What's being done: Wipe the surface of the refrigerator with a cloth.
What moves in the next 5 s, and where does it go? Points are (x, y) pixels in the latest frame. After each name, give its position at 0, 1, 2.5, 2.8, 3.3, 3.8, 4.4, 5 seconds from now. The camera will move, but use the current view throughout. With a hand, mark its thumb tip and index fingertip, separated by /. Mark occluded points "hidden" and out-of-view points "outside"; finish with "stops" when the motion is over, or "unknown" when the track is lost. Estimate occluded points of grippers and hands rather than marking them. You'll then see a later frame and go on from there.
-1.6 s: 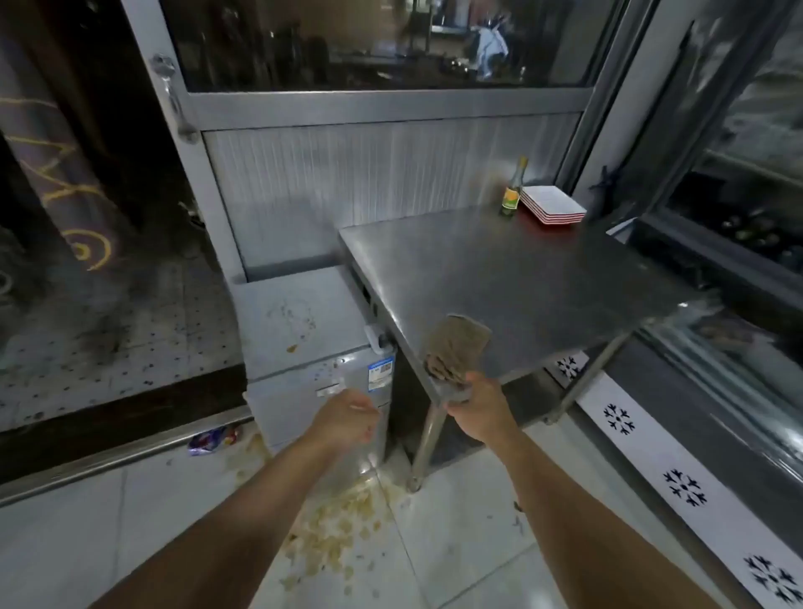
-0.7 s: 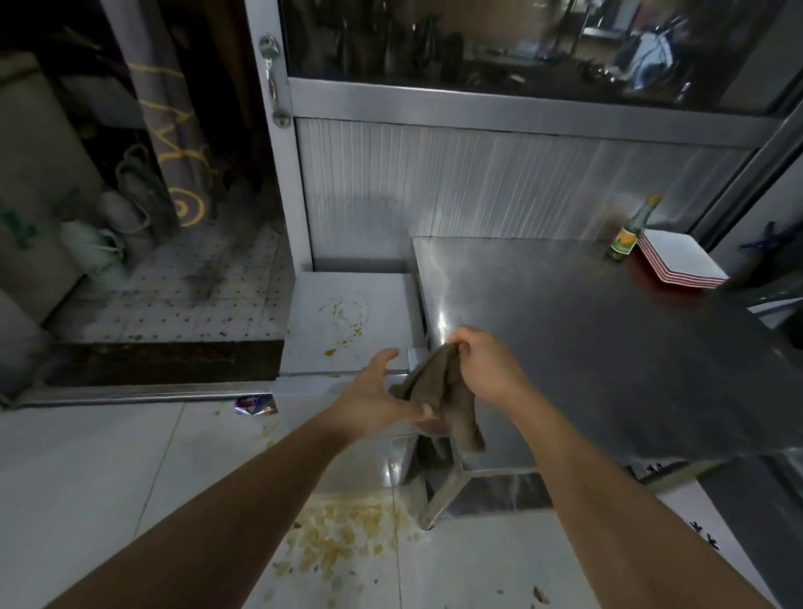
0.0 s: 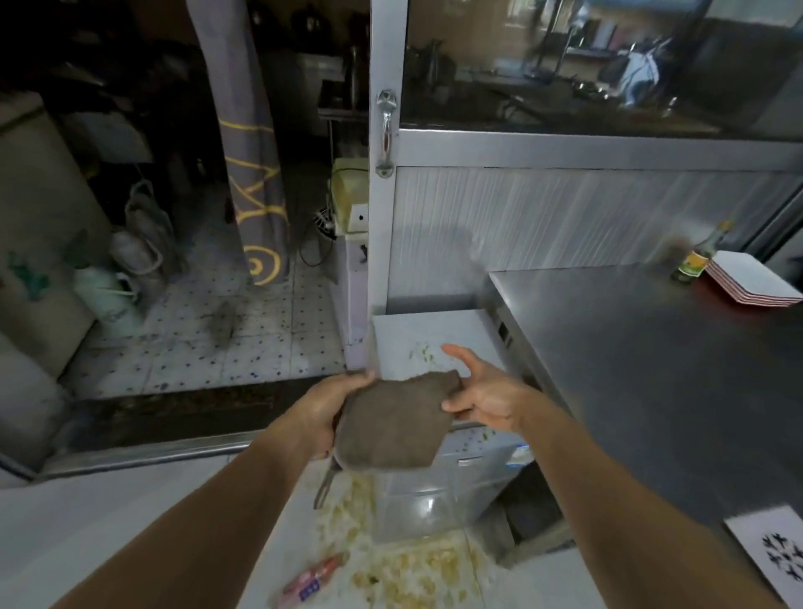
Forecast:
gray-brown cloth: (394, 423) (509, 382) (461, 364) (439, 365) (449, 336) (443, 330) (384, 332) (446, 379)
left hand: (378, 376)/(386, 384) (425, 415)/(424, 392) (390, 381)/(400, 359) (392, 373)/(398, 353) (385, 352)/(393, 334) (373, 357)/(384, 341) (347, 368)/(354, 352) (381, 380)/(392, 359)
right hand: (440, 409)/(432, 351) (504, 402)/(517, 375) (450, 374)/(465, 355) (436, 378)/(441, 358) (442, 348)/(448, 328) (435, 341)/(444, 323) (372, 357)/(374, 324) (439, 394)/(446, 371)

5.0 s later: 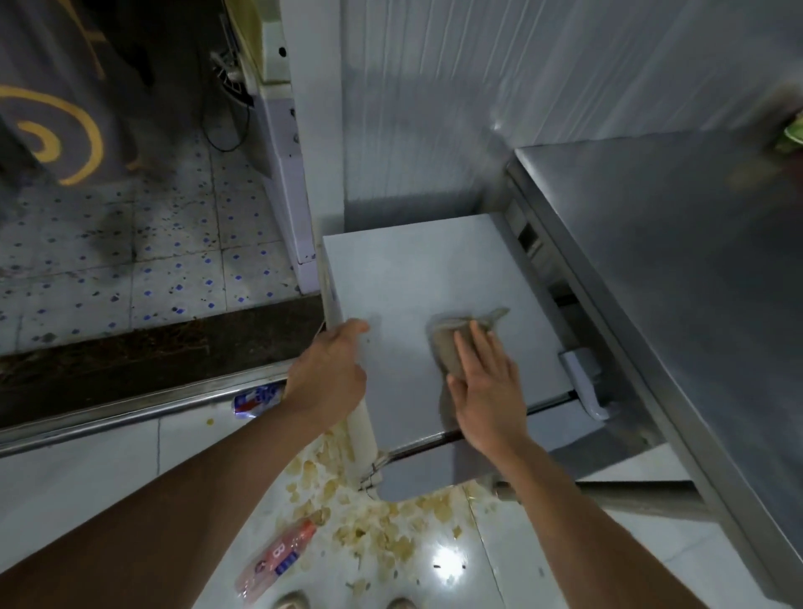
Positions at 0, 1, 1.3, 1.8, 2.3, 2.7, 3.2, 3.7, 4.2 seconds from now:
gray-brown cloth: (459, 344) (541, 302) (510, 243) (471, 216) (435, 221) (347, 236) (341, 282) (492, 259) (510, 260)
left hand: (352, 363)/(366, 321) (406, 288)/(411, 254) (405, 280)/(410, 252) (384, 290)/(394, 256) (360, 305)/(365, 269) (311, 309)/(324, 284) (298, 311)/(305, 282) (369, 313)/(384, 274) (376, 321)/(390, 283)
right hand: (450, 370)/(458, 329) (516, 324)/(543, 293) (491, 256)/(509, 229) (467, 226)/(465, 210) (438, 230)/(439, 208) (340, 267)/(335, 234) (338, 333)/(324, 300) (486, 279)/(496, 246) (499, 281)/(509, 247)

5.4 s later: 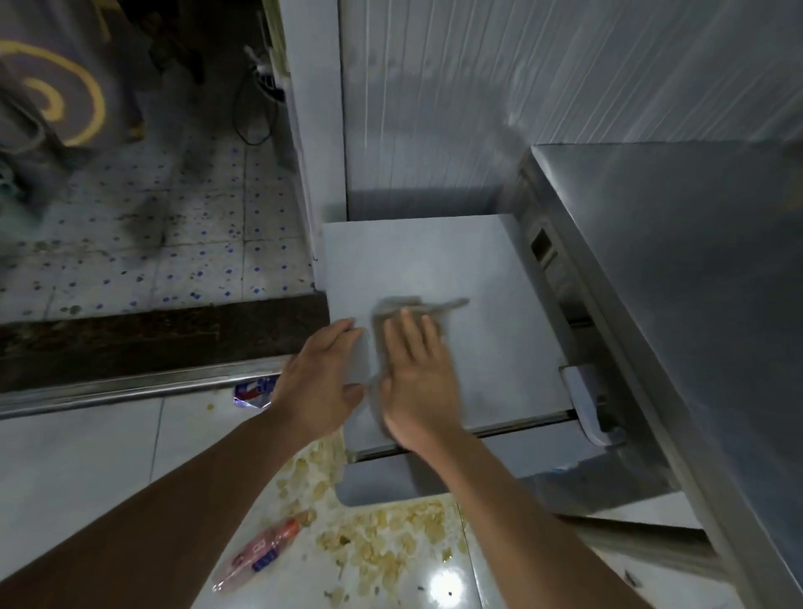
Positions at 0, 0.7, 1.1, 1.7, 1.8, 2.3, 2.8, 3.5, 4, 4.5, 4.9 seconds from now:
gray-brown cloth: (403, 326) (341, 292) (359, 384) (528, 367) (535, 398) (579, 367) (579, 389) (476, 425) (392, 448) (454, 448) (554, 437)
left hand: (364, 384)/(359, 320) (287, 399)/(287, 334) (320, 417)/(331, 349) (367, 419)/(382, 360) (371, 421)/(383, 360) (385, 422)/(402, 368) (357, 431)/(379, 380) (315, 446)/(345, 396) (289, 463)/(323, 403) (336, 516)/(368, 463) (365, 510)/(382, 481)
right hand: (387, 366)/(390, 317) (320, 340)/(320, 284) (345, 431)/(342, 377) (507, 397)/(532, 350) (514, 439)/(535, 387) (559, 400)/(573, 347) (554, 436)/(571, 379) (452, 462)/(467, 410) (400, 509)/(391, 452) (449, 506)/(450, 441) (527, 476)/(555, 426)

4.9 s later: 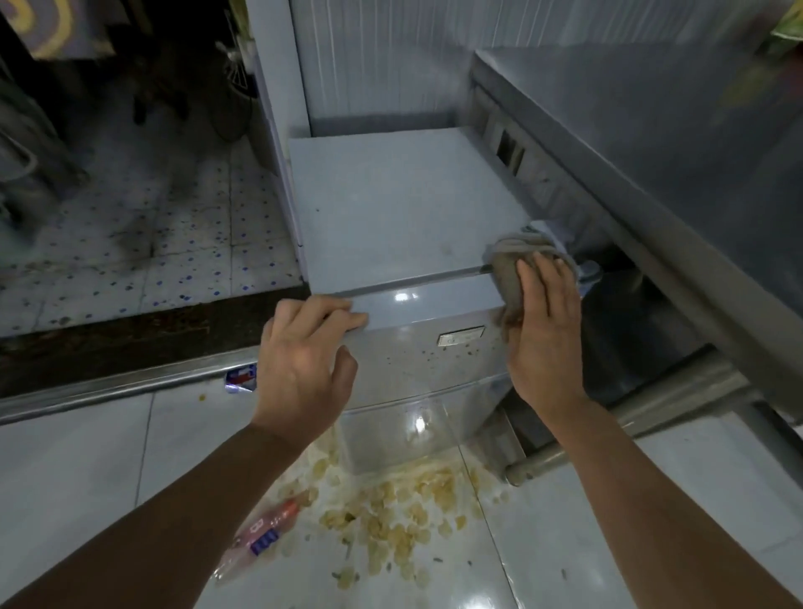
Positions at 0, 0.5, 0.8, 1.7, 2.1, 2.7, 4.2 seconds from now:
gray-brown cloth: (524, 269) (550, 287) (543, 331) (468, 332) (470, 331) (354, 347) (490, 348)
left hand: (337, 346)/(354, 320) (351, 337)/(357, 313) (352, 335)/(356, 311) (340, 360)/(330, 323) (312, 348)/(327, 319) (295, 376)/(288, 350) (341, 375)/(313, 352)
right hand: (504, 315)/(524, 261) (529, 313)/(574, 272) (513, 343)/(563, 330) (434, 357)/(458, 324) (437, 354)/(472, 322) (343, 375)/(335, 348) (457, 358)/(500, 340)

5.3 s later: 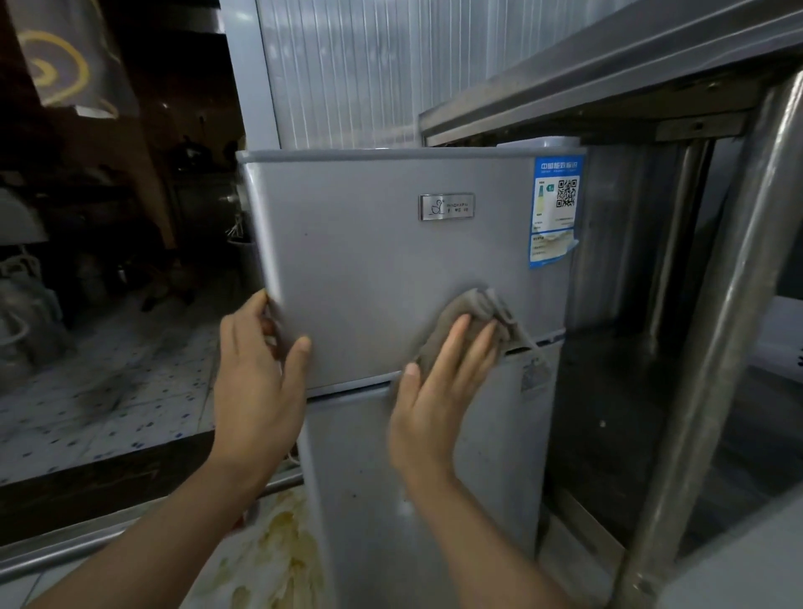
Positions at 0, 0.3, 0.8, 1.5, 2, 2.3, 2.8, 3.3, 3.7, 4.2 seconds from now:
gray-brown cloth: (463, 330) (486, 321) (338, 210) (316, 269) (319, 411) (445, 367) (525, 354) (549, 404) (462, 409) (388, 432)
left hand: (306, 336)/(273, 286) (298, 359)/(290, 335) (264, 374)/(283, 347) (265, 415)/(263, 379) (270, 422)/(274, 386) (282, 416)/(289, 379) (313, 386)/(284, 379) (309, 448)/(307, 444) (305, 447)/(304, 449) (308, 449)/(307, 457)
right hand: (412, 359)/(463, 315) (447, 343)/(492, 302) (315, 268)/(307, 189) (314, 327)/(287, 262) (328, 434)/(294, 404) (445, 402)/(443, 360) (518, 373)/(523, 342) (536, 416)/(561, 384) (428, 452)/(449, 402) (371, 483)/(371, 429)

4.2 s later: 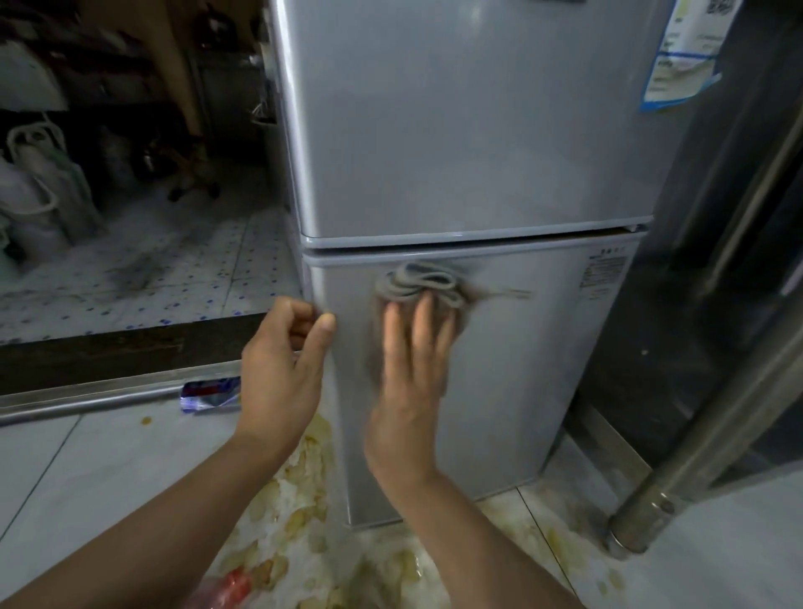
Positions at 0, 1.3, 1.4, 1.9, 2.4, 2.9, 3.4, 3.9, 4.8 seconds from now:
gray-brown cloth: (419, 308) (353, 401) (361, 365) (418, 385) (512, 375) (604, 302) (557, 413) (532, 410) (470, 389)
left hand: (326, 314)/(325, 323) (275, 372)/(294, 360) (283, 372)/(302, 359) (356, 371)/(325, 362) (356, 372)/(327, 372) (357, 385)/(328, 373) (355, 391)/(332, 379) (346, 427)/(335, 418) (341, 434)/(337, 418)
right hand: (394, 361)/(401, 300) (367, 424)/(317, 406) (391, 390)/(342, 367) (425, 410)/(403, 379) (502, 395)/(517, 361) (574, 329)/(623, 293) (555, 410)/(584, 390) (501, 432)/(550, 404) (464, 427)/(470, 380)

